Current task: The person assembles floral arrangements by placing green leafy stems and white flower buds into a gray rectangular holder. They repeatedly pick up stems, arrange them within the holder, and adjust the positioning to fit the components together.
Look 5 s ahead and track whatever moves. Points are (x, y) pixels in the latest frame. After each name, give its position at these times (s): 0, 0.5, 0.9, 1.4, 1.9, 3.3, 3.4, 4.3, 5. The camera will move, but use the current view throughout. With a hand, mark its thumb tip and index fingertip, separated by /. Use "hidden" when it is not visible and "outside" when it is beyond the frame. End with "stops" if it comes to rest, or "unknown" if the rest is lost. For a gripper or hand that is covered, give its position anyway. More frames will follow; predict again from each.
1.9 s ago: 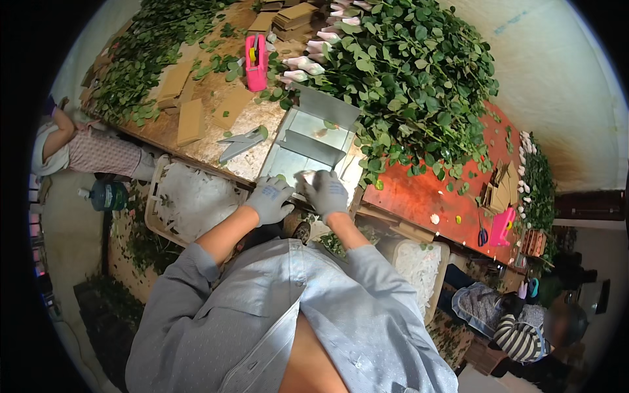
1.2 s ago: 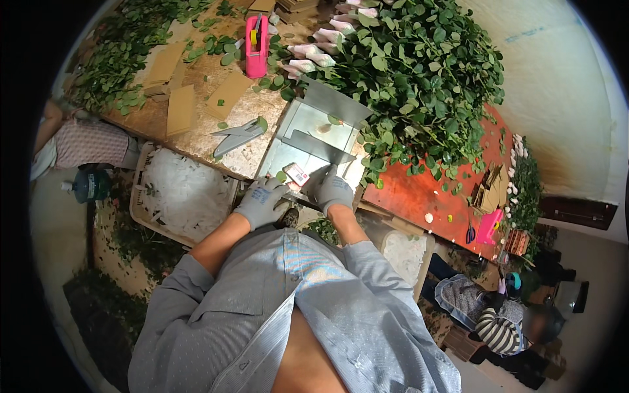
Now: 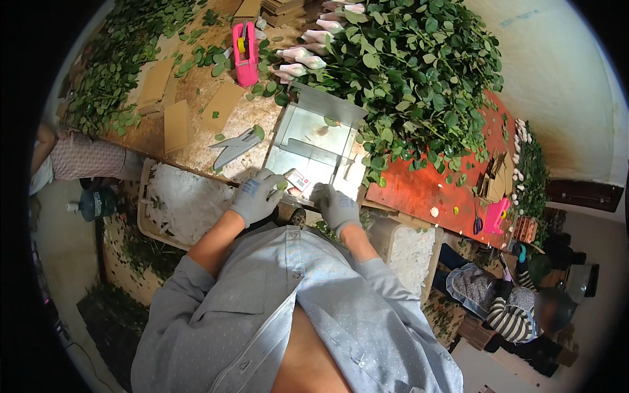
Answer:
small white and red staple box: (297, 180) (297, 180) (297, 180) (297, 180) (297, 180) (282, 173) (283, 175) (299, 192) (280, 171)
left hand: (280, 193)/(283, 181) (291, 207)/(291, 194) (285, 215)/(283, 202) (297, 190)/(282, 181) (288, 176)/(274, 171) (264, 187)/(262, 185) (269, 185)/(267, 181) (294, 206)/(296, 170) (268, 177)/(279, 158)
right hand: (321, 200)/(326, 186) (328, 186)/(332, 172) (324, 179)/(328, 181) (316, 201)/(318, 194) (317, 212)/(319, 196) (282, 169)/(298, 157) (278, 169)/(296, 157) (303, 200)/(309, 187) (283, 216)/(287, 208)

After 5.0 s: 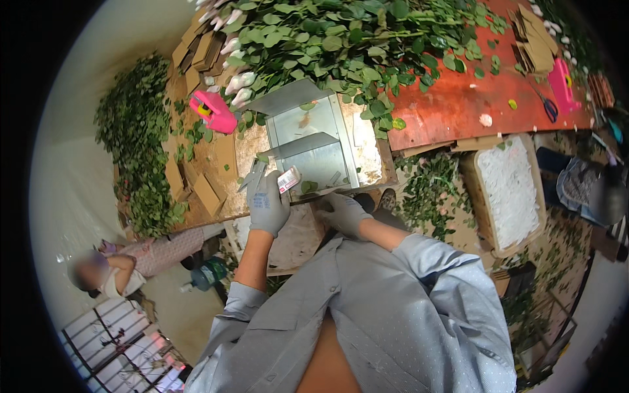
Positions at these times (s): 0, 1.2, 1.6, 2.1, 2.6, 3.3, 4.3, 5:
small white and red staple box: (288, 180) (282, 190) (302, 202) (395, 208) (438, 210) hidden hidden hidden
left hand: (283, 190)/(280, 171) (280, 200)/(274, 186) (298, 214)/(297, 182) (306, 215)/(309, 205) (342, 199)/(346, 187) (295, 197)/(295, 181) (349, 250)/(348, 244) (390, 277)/(377, 274)
right hand: (318, 215)/(325, 205) (312, 212)/(315, 202) (320, 209)/(317, 182) (316, 221)/(312, 210) (429, 230)/(430, 228) (435, 172)/(439, 166) (392, 147)/(395, 140) (315, 210)/(306, 198)

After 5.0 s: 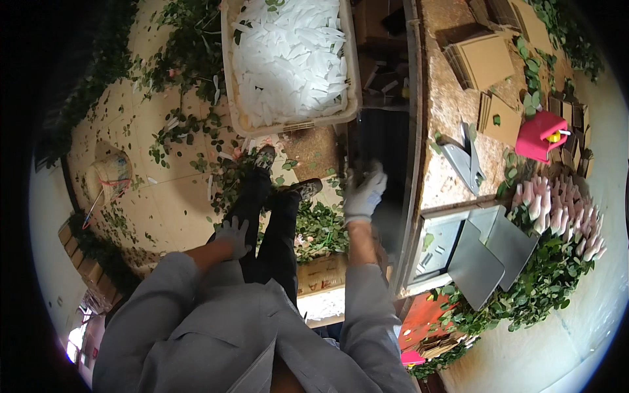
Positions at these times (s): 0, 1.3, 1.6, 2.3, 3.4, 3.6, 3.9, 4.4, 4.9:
dark gray corrugated wrapping sheet: hidden (352, 147) (239, 177) (428, 269) outside outside (473, 381) (479, 328) (511, 272)
left hand: (251, 249)/(245, 220) (248, 213)/(244, 202) (220, 68)/(252, 74) (292, 43)/(340, 39) (296, 366)/(319, 374) (347, 347)/(372, 339) (402, 318)/(417, 301) (474, 342)/(488, 301) (473, 233)/(482, 207)
right hand: (354, 170)/(376, 164) (333, 191)/(336, 198) (263, 298)/(260, 284) (395, 380)/(416, 355) outside outside outside (504, 320)/(507, 317) (513, 307)/(526, 306)

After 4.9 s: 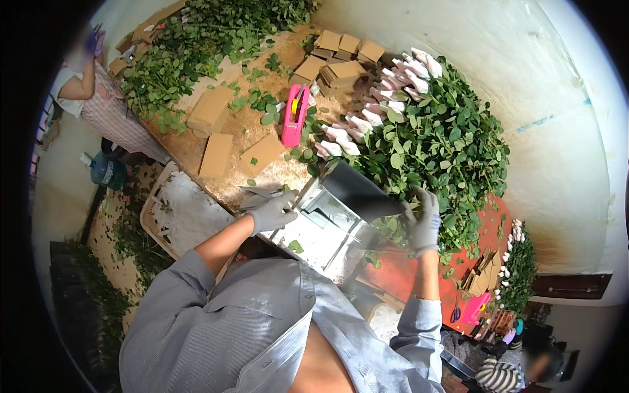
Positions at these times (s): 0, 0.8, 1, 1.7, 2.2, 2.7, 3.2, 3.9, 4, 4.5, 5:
dark gray corrugated wrapping sheet: (359, 196) (349, 201) (343, 209) (344, 207) (341, 217) (338, 230) (335, 236) (333, 216) (334, 217) (332, 219) (338, 222)
left hand: (298, 217)/(298, 198) (317, 228)/(327, 212) (308, 224)/(310, 207) (315, 229)/(318, 216) (316, 233)/(320, 225) (308, 239)/(315, 228) (290, 243)/(293, 231) (293, 190)/(298, 192) (306, 200)/(313, 203) (287, 225)/(297, 225) (291, 231)/(302, 224)
right hand: (404, 204)/(415, 189) (392, 197)/(388, 192) (370, 218)/(366, 208) (339, 209)/(336, 194) (355, 200)/(366, 173) (356, 196)/(366, 174) (324, 225)/(326, 208) (309, 229)/(313, 204) stops

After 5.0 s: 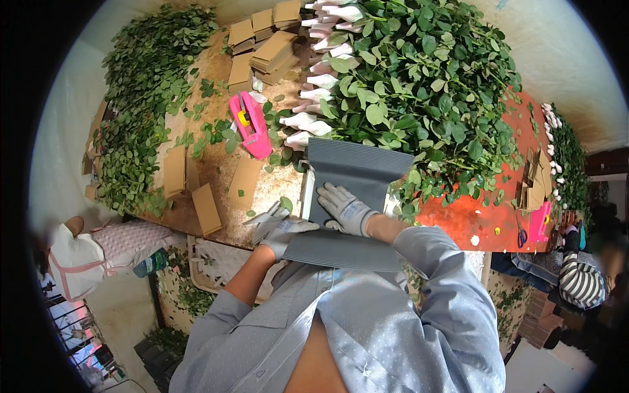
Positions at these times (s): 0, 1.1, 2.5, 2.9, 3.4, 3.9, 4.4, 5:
dark gray corrugated wrapping sheet: (352, 204) (342, 215) (345, 188) (334, 207) (347, 189) (347, 193) (347, 197) (345, 200)
brown cardboard rectangle: (245, 182) (245, 182) (245, 182) (245, 182) (245, 182) (248, 172) (229, 169) (315, 202)
left hand: (308, 241)/(317, 228) (306, 240)/(312, 229) (344, 244)/(344, 229) (362, 184)/(363, 173) (331, 251)/(328, 237) (259, 189)/(238, 171) (242, 183)/(209, 163) (311, 203)/(313, 200)

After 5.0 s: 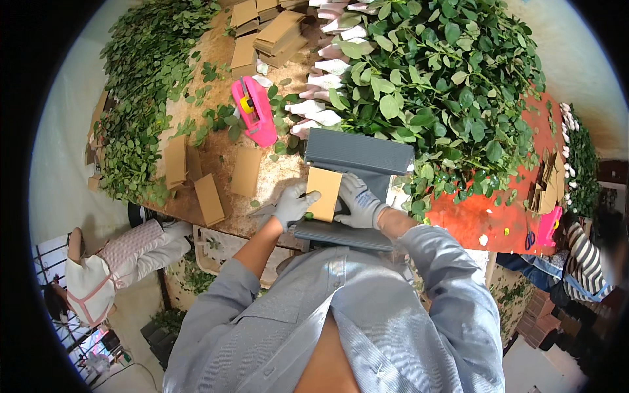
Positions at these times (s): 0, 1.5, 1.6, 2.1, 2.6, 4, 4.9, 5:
dark gray corrugated wrapping sheet: (354, 192) (355, 188) (354, 188) (349, 188) (349, 190) (343, 186) stops
leafy rose stem with white bud: hidden hidden hidden hidden hidden (393, 95) (416, 66) (441, 30)
left hand: (318, 194)/(320, 191) (284, 186)/(280, 185) (256, 173)/(251, 168) (315, 208)/(331, 195) (313, 207)/(329, 197) (315, 206)/(328, 192) stops
right hand: (336, 215)/(333, 183) (347, 190)/(352, 192) (346, 190)/(352, 192) (339, 190)/(349, 193) (398, 119)/(398, 110) (413, 137)/(410, 124) (450, 83)/(448, 73) (485, 70)/(483, 59)

